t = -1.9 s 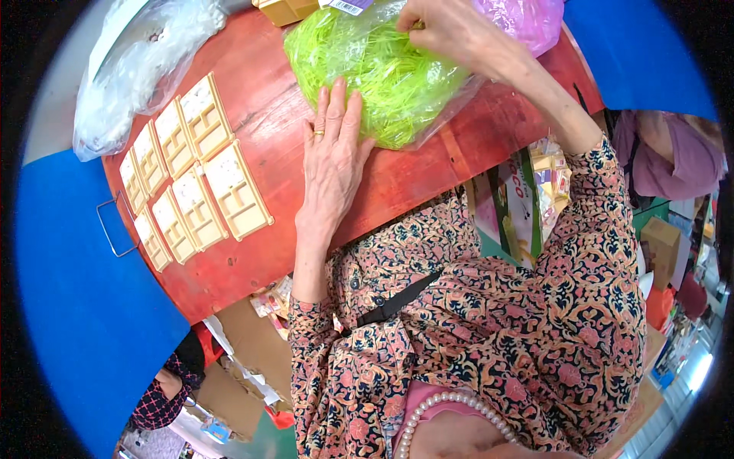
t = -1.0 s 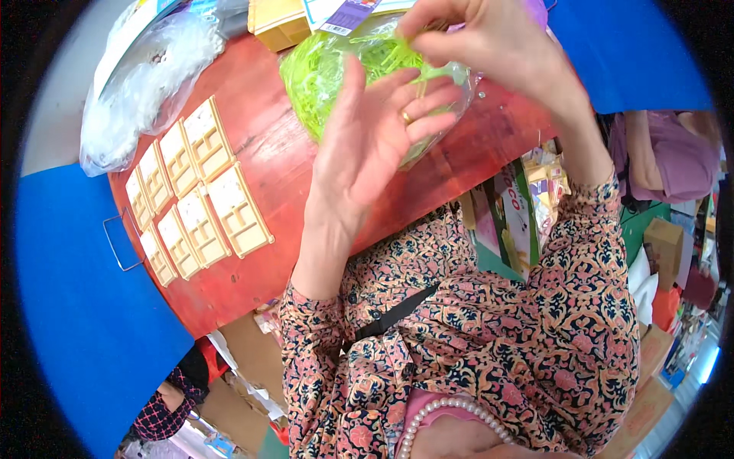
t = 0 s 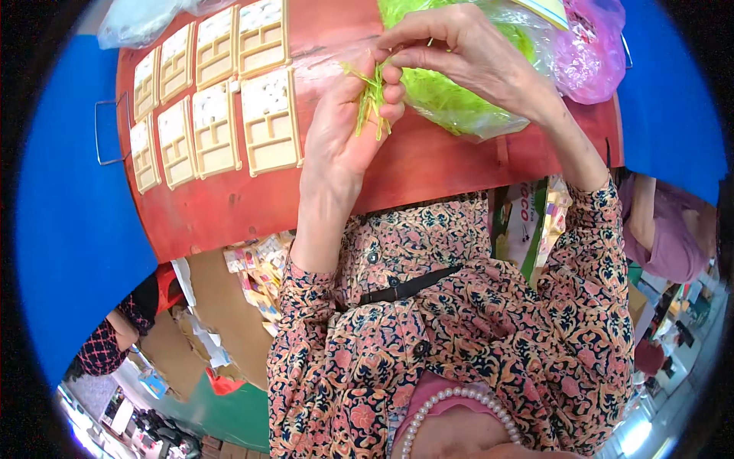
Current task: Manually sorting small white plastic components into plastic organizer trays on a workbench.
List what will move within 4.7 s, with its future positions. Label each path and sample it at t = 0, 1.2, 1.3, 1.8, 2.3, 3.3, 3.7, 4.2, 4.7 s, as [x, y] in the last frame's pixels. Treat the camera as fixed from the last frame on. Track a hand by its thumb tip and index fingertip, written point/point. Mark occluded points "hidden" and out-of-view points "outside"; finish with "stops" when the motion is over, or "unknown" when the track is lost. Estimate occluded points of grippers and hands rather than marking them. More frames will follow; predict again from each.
bunch of thin green plastic sticks: [370, 99] [255, 230] [257, 227] [264, 216] [244, 225] [228, 241] [214, 236] [211, 228] [212, 229]
left hand: [355, 60]/[379, 51] [237, 205]/[251, 192] [240, 199]/[254, 186] [250, 184]/[264, 176] [232, 196]/[245, 183] [209, 216]/[219, 202] [192, 215]/[205, 201] [187, 208]/[202, 189] [188, 207]/[205, 189]
right hand: [405, 54]/[389, 42] [259, 172]/[259, 162] [246, 179]/[250, 170] [250, 159]/[259, 149] [198, 83]/[188, 78] [193, 109]/[205, 98] [182, 106]/[188, 101] [188, 124]/[188, 118] [167, 125]/[162, 119]

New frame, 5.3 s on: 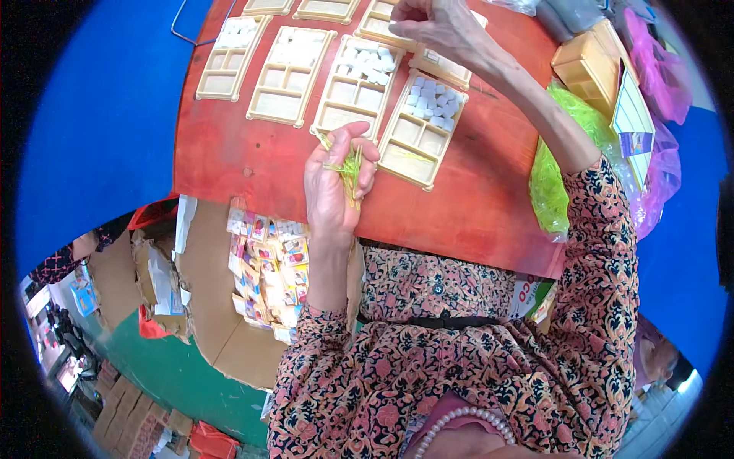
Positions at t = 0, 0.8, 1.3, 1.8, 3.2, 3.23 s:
right hand: [399, 26]/[405, 23] [391, 62]/[389, 61] [394, 64]/[390, 61] [405, 59]/[403, 59] [392, 66]/[381, 61] [393, 63]/[382, 58]

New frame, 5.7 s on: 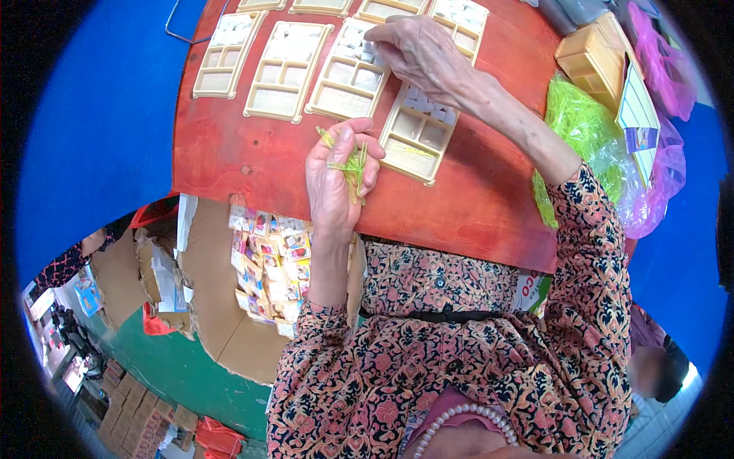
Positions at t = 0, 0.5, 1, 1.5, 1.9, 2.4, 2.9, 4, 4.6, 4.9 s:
bunch of thin green plastic sticks: [353, 168] [356, 162] [366, 153] [369, 150] [358, 150] [346, 155] [344, 166] [340, 160] [317, 159] [309, 156]
left hand: [341, 126]/[366, 121] [346, 120]/[371, 116] [357, 113]/[378, 109] [363, 109]/[381, 107] [348, 112]/[368, 108] [336, 115]/[362, 112] [319, 125]/[360, 122] [290, 126]/[355, 117] [270, 131]/[335, 120] [267, 129]/[328, 119]
right hand: [381, 50]/[373, 45] [382, 45]/[373, 38] [455, 10]/[444, 10] [479, 54]/[474, 53] [464, 74]/[462, 73] [442, 74]/[444, 75] [443, 72]/[444, 76] [454, 55]/[453, 59] [240, 7]/[247, 6] [226, 17]/[230, 14]

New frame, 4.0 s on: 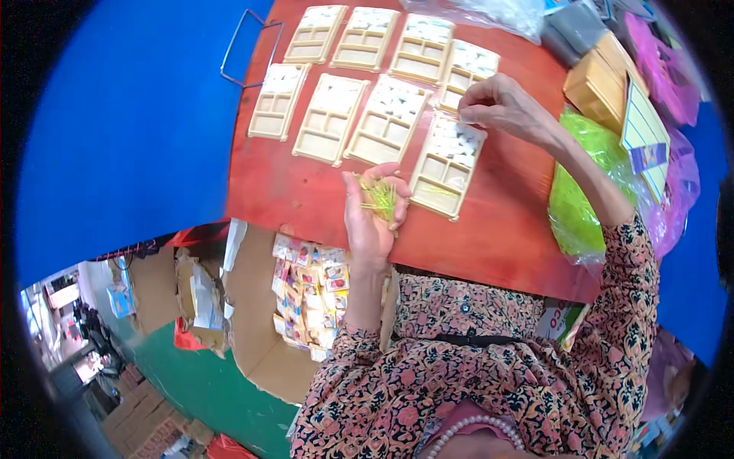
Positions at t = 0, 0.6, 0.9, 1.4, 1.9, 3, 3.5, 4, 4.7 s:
bunch of thin green plastic sticks: [381, 200] [363, 198] [356, 196] [357, 195] [354, 195] [367, 208] [420, 226] [412, 222] [392, 225]
left hand: [343, 172]/[392, 167] [326, 174]/[377, 168] [323, 172]/[371, 167] [323, 171]/[371, 167] [321, 171]/[370, 167] [329, 183]/[376, 177] [377, 186]/[434, 190] [386, 190]/[425, 198] [388, 199]/[402, 195]
right hand: [466, 114]/[467, 117] [296, 67]/[300, 65] [280, 69]/[283, 66] [282, 75]/[284, 70] [270, 84]/[271, 74] [338, 164]/[343, 148] [411, 203]/[410, 195] [402, 174]/[405, 177] [381, 158]/[380, 155]

